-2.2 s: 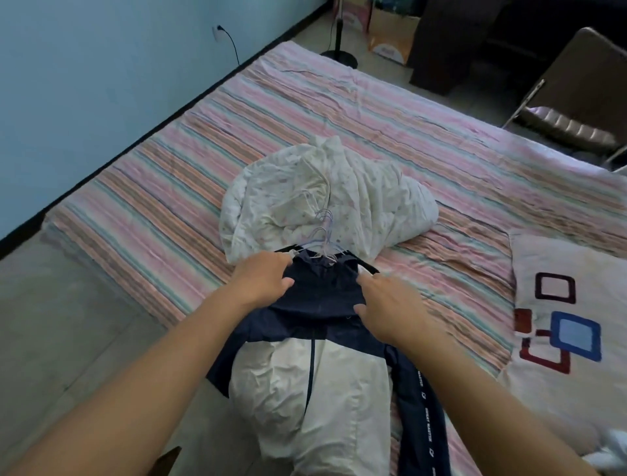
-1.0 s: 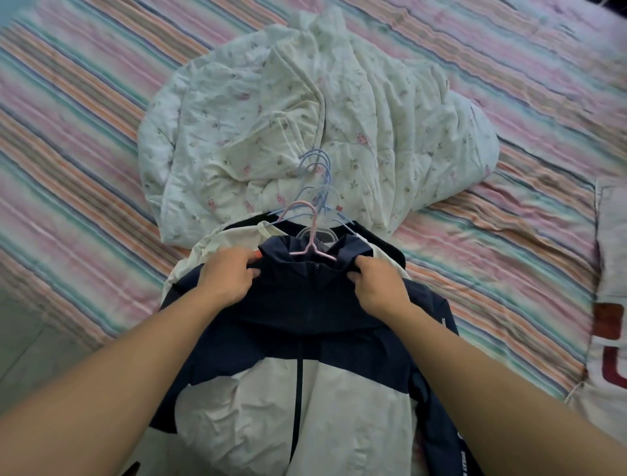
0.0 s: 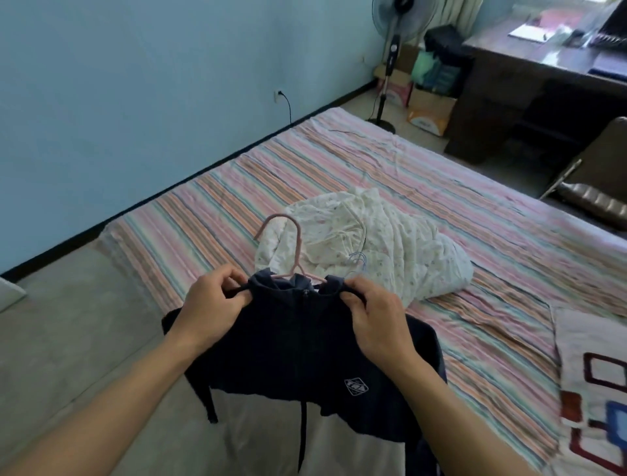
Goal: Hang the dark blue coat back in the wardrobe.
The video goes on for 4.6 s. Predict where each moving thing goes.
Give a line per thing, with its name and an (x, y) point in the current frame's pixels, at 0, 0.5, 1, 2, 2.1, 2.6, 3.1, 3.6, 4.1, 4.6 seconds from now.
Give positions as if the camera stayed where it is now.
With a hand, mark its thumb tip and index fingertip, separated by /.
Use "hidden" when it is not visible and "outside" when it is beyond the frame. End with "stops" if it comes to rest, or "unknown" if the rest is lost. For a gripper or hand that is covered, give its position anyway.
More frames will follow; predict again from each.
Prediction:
dark blue and white coat on pink hanger: (304, 378) outside hidden hidden hidden hidden hidden hidden hidden hidden
left hand: (253, 291)/(248, 289) outside unknown
right hand: (344, 292)/(339, 294) (215, 325)/(176, 333) unknown

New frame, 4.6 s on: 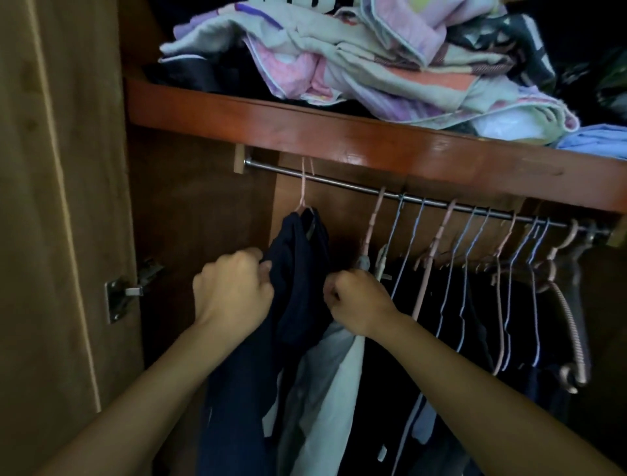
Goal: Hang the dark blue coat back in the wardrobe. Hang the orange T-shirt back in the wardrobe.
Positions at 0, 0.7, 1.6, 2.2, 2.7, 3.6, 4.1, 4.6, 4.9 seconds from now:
dark blue and white coat on pink hanger: (263, 353) (297, 358) (303, 370) (303, 370) hidden hidden hidden hidden hidden
left hand: (264, 259)/(259, 265) (316, 262)/(313, 274) (364, 300)/(372, 269) (432, 380)/(434, 341) outside unknown
right hand: (334, 293)/(330, 298) (345, 284)/(336, 278) (378, 305)/(376, 305) (465, 398)/(469, 376) outside unknown

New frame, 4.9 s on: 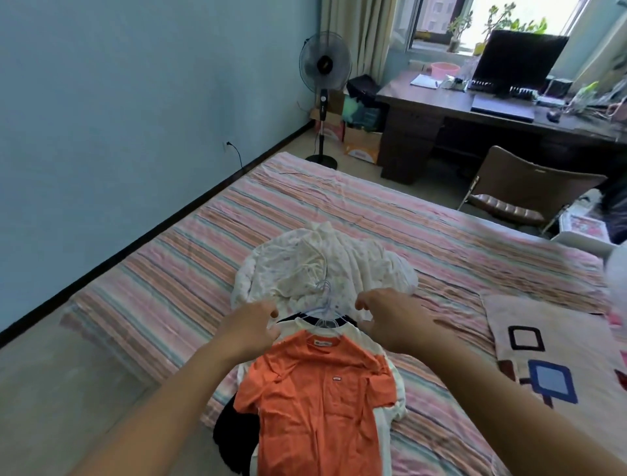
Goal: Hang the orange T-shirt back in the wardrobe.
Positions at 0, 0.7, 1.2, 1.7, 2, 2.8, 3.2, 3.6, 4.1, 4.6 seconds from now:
orange T-shirt on clear hanger: (318, 407) (318, 407) (318, 407) (318, 407) (319, 402) (318, 399) (280, 401) (192, 462) outside hidden
left hand: (280, 325)/(276, 311) (294, 327)/(291, 322) (296, 346)/(295, 330) (302, 346)/(297, 327) (296, 342)/(294, 337) (285, 352)/(285, 347) (225, 376)/(224, 371) (115, 444)/(99, 438) unknown
right hand: (358, 317)/(359, 306) (355, 318)/(353, 313) (354, 334)/(349, 332) (350, 346)/(350, 336) (351, 346)/(348, 339) (338, 343)/(338, 339) (294, 342)/(295, 338) (222, 372)/(207, 369) outside unknown

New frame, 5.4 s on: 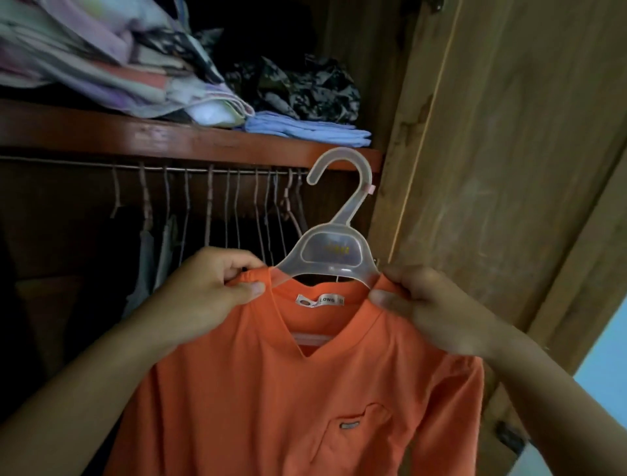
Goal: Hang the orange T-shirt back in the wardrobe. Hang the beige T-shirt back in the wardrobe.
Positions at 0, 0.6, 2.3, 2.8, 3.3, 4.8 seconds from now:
orange T-shirt on clear hanger: (299, 398) (174, 406) outside (37, 361) (70, 356) (70, 340)
left hand: (261, 286)/(277, 283) (98, 289)/(115, 296) outside (47, 262)/(42, 257) (80, 261)/(76, 250) (183, 288)/(180, 256)
right hand: (370, 291)/(378, 302) (201, 290)/(203, 303) (52, 296)/(54, 292) (77, 303)/(84, 291) (92, 299)/(94, 287) (203, 287)/(197, 262)

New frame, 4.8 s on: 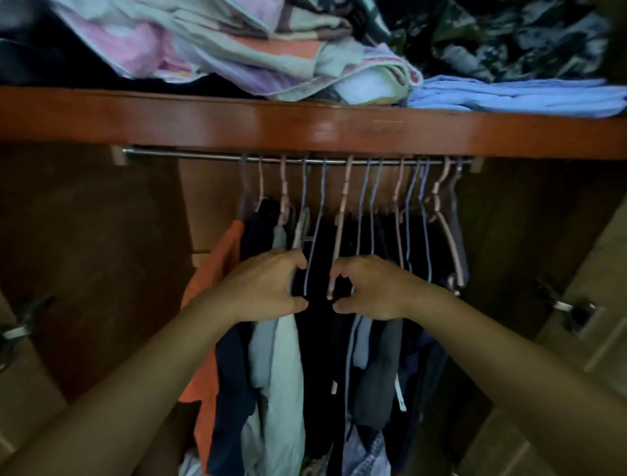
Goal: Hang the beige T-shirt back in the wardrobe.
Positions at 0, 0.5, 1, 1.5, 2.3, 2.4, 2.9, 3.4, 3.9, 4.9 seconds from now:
left hand: (309, 301)/(309, 263) (420, 352)/(428, 313) outside unknown
right hand: (331, 304)/(326, 271) (451, 372)/(455, 332) outside unknown

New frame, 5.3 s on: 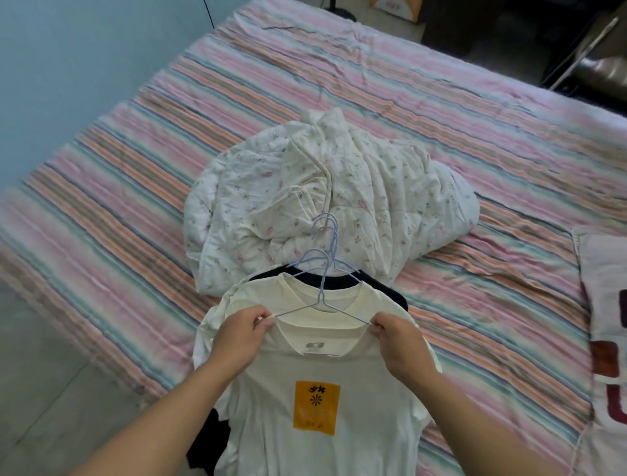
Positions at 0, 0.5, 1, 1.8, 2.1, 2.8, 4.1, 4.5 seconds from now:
beige T-shirt with yellow patch on wire hanger: (316, 404) outside hidden hidden hidden hidden hidden hidden
left hand: (272, 318)/(273, 324) (209, 385)/(213, 391) unknown
right hand: (372, 324)/(375, 333) (384, 380)/(379, 389) outside unknown

